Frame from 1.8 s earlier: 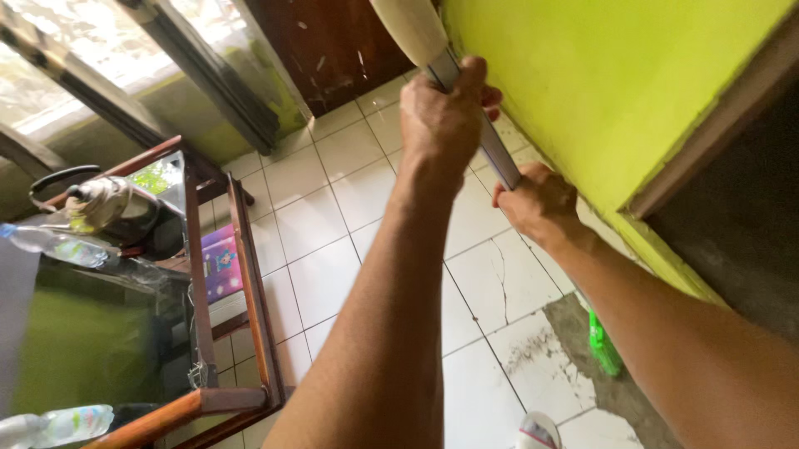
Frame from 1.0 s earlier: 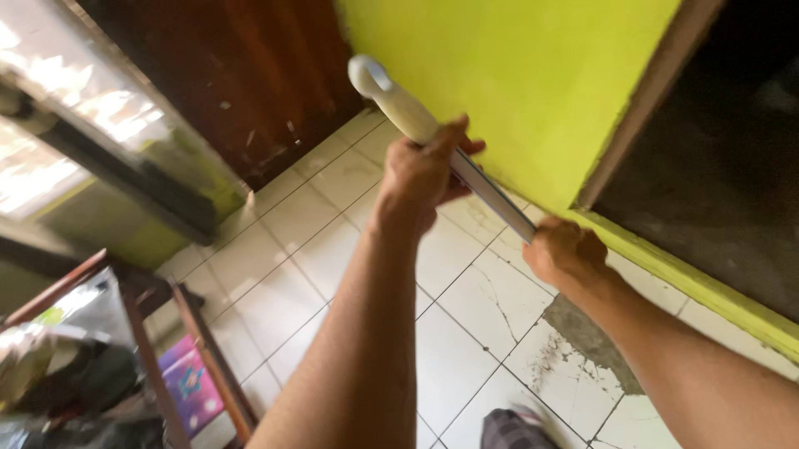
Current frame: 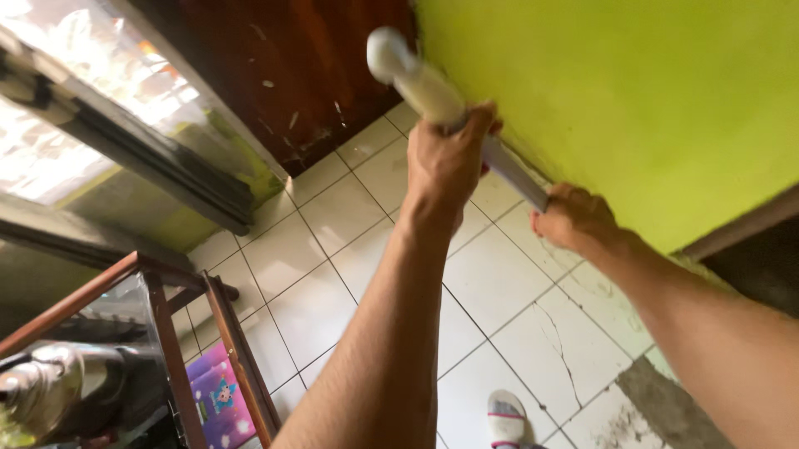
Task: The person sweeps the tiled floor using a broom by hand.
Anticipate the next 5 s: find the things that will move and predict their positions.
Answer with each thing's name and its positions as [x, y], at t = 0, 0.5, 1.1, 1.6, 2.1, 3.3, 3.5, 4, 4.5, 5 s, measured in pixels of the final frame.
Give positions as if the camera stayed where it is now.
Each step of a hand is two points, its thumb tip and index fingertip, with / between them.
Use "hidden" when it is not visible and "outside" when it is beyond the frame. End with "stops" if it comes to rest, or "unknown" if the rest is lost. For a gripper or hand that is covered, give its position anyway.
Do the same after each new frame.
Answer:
broom with white handle and green head: [527, 187] [439, 100] [351, 113] [384, 105] [446, 16] [272, 83] [266, 93] [303, 103] [330, 55] [382, 31]
left hand: [491, 104]/[490, 119] [403, 87]/[422, 96] [342, 118]/[356, 135] [376, 117]/[384, 123] [440, 31]/[444, 49] [309, 86]/[301, 105] [296, 104]/[294, 122] [354, 130]/[353, 137] [366, 85]/[370, 90] [404, 47]/[415, 54]
right hand: [533, 215]/[542, 218] [414, 24]/[417, 31] [334, 63]/[334, 56] [387, 1]/[403, 8] outside [322, 47]/[321, 69] [298, 58]/[301, 79] [328, 73]/[329, 87] [343, 46]/[345, 56] [394, 30]/[390, 37]

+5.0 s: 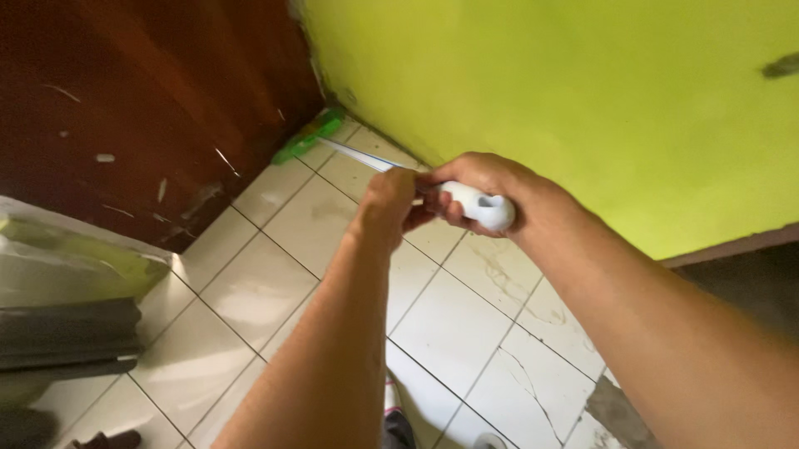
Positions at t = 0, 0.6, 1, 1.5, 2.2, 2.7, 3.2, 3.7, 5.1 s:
broom with white handle and green head: [378, 165] [382, 183] [375, 173] [391, 167] [388, 153] [370, 118] [371, 144] [431, 69] [464, 62]
left hand: [412, 177]/[429, 182] [408, 196]/[423, 205] [411, 174]/[429, 181] [421, 170]/[441, 181] [470, 166]/[440, 145] [513, 151]/[480, 37] [530, 132]/[561, 28] [476, 31]/[462, 31] [531, 40]/[489, 69]
right hand: [416, 178]/[411, 191] [435, 205]/[440, 214] [418, 181]/[422, 191] [421, 162]/[423, 168] [437, 149]/[432, 163] [433, 50]/[426, 80] [430, 46]/[418, 71] [383, 72]/[388, 96] [398, 60]/[384, 82]

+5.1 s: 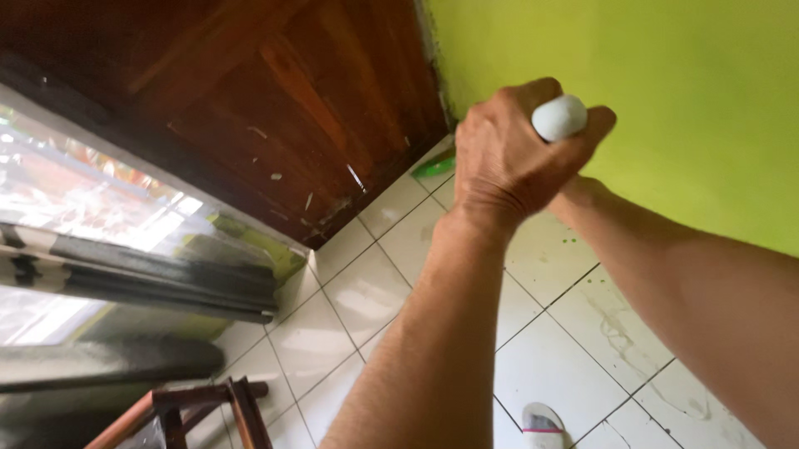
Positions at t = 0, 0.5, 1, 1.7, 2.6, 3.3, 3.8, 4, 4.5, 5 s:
broom with white handle and green head: [549, 125] [591, 62] [621, 45] [528, 120] [519, 222] [500, 126] [461, 158] [455, 103] [493, 319] [465, 221]
left hand: [606, 116]/[568, 135] [657, 72]/[605, 108] [673, 58]/[635, 52] [594, 118]/[561, 137] outside [537, 135]/[514, 135] [505, 141]/[494, 173] [524, 94]/[508, 151] outside/[533, 31] [441, 224]/[410, 170]
right hand: [492, 116]/[478, 133] [508, 115]/[504, 125] [524, 88]/[530, 78] [514, 115]/[492, 131] [503, 117]/[529, 115] [421, 148]/[413, 160] [459, 150]/[420, 171] [438, 158]/[411, 170] [461, 146]/[449, 146] [446, 187]/[465, 197]

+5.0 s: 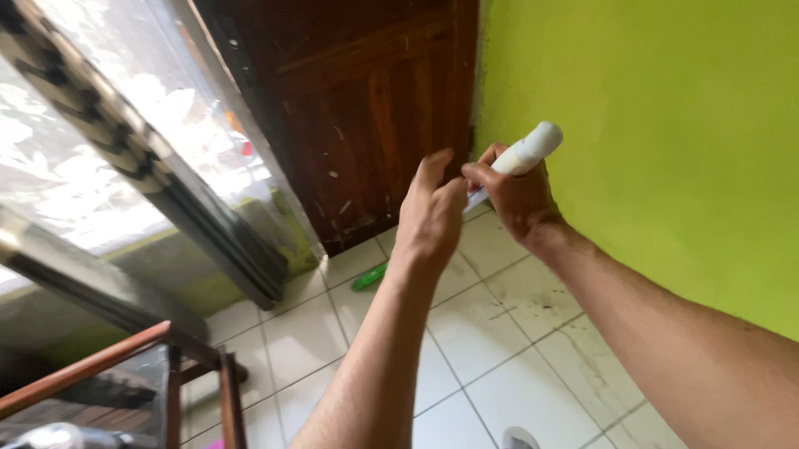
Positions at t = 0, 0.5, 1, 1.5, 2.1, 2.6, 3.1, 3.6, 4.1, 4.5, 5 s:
broom with white handle and green head: [477, 197] [503, 217] [507, 220] [578, 238] [666, 241] [657, 273] [750, 224] [542, 166] [559, 217] [661, 291] [748, 316]
left hand: [463, 178]/[441, 146] [482, 206]/[495, 222] [484, 209]/[484, 215] [546, 228]/[560, 241] [630, 218]/[628, 235] [628, 263]/[634, 270] [692, 210]/[687, 219] [524, 165]/[523, 170] [552, 215]/[554, 224] [659, 287]/[661, 301] [726, 301]/[731, 305]
right hand: [465, 168]/[479, 178] [558, 127]/[565, 143] [601, 142]/[602, 168] [666, 177]/[677, 204] outside [761, 240]/[751, 258] outside [583, 130]/[579, 139] [582, 201]/[587, 198] [711, 285]/[719, 287] outside

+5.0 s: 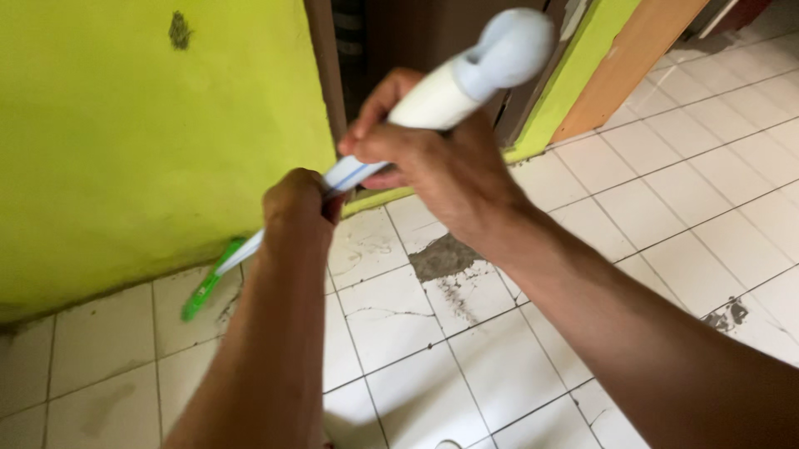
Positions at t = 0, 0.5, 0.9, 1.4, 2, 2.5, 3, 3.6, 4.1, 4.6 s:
broom with white handle and green head: [340, 180] [355, 211] [475, 199] [392, 185] [272, 121] [374, 274] [215, 165] [331, 194] [334, 141] [453, 202]
left hand: [315, 176]/[319, 174] [334, 199]/[339, 205] [441, 185]/[441, 199] [358, 156]/[345, 136] [322, 169]/[321, 196] [392, 343]/[386, 327] [201, 303]/[241, 287] [360, 234]/[352, 264] outside/[297, 27] [461, 163]/[462, 176]
right hand: [366, 145]/[365, 135] [386, 198]/[388, 192] [542, 180]/[542, 180] [388, 149]/[404, 137] [225, 218]/[252, 148] [370, 230]/[340, 253] [241, 204]/[273, 167] [342, 258]/[369, 251] [316, 160]/[348, 168] [435, 200]/[452, 205]

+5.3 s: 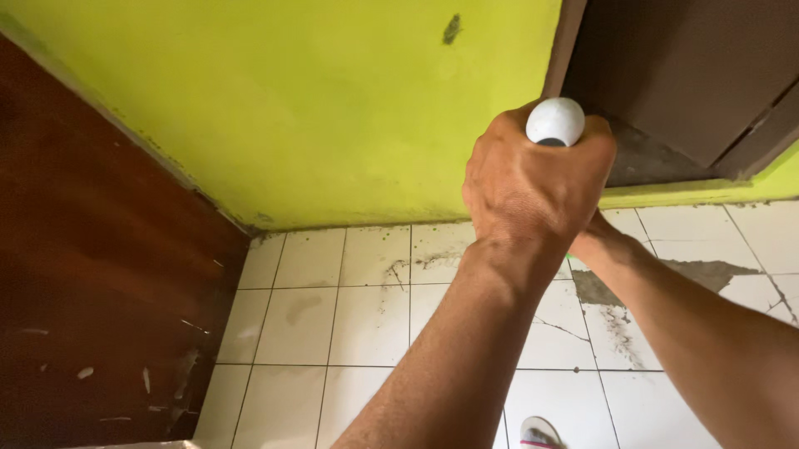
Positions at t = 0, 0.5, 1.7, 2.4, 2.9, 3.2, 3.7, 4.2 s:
broom with white handle and green head: [556, 130] [536, 198] [678, 369] [500, 296] [685, 414] [647, 396] [487, 308] [569, 370]
left hand: [595, 131]/[560, 149] [552, 47]/[529, 124] [713, 326]/[713, 360] [370, 77]/[408, 129] [677, 348]/[683, 355] [657, 336]/[660, 351] [463, 219]/[476, 240] [493, 289]/[508, 294]
right hand: [508, 191]/[521, 188] [500, 194]/[537, 222] [628, 341]/[682, 368] [471, 275]/[530, 311] [641, 386]/[689, 436] [619, 373]/[647, 413] [470, 294]/[504, 310] [552, 344]/[585, 364]

